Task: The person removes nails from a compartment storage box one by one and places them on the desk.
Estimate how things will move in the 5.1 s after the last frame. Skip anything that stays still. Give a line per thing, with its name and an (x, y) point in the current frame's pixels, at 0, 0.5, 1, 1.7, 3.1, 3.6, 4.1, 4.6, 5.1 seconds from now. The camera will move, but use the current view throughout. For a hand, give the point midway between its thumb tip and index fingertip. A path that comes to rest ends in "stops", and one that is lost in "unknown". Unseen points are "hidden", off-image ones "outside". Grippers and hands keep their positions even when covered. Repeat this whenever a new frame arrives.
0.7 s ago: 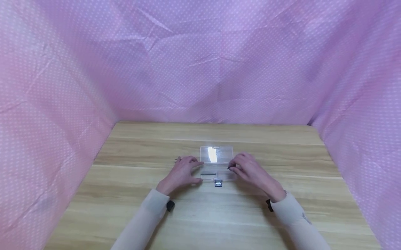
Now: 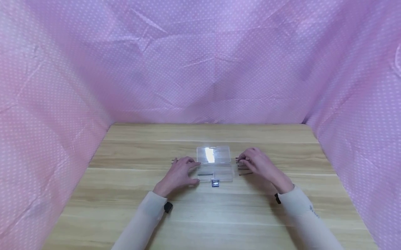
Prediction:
metal nail: (242, 160) (244, 153) (243, 152) (242, 156) stops
right hand: (240, 162) (240, 156) (239, 153) (237, 154) (236, 151) (229, 168) (227, 173) stops

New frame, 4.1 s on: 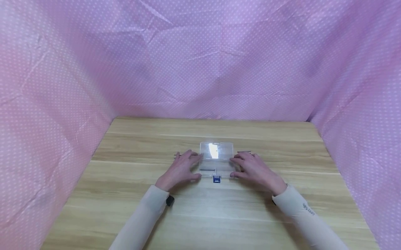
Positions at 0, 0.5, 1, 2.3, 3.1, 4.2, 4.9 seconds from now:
metal nail: (207, 170) (207, 170) (207, 170) hidden (207, 171) (198, 163) (189, 159)
left hand: (201, 167) (205, 170) (207, 174) (212, 175) (211, 175) (200, 167) (191, 162)

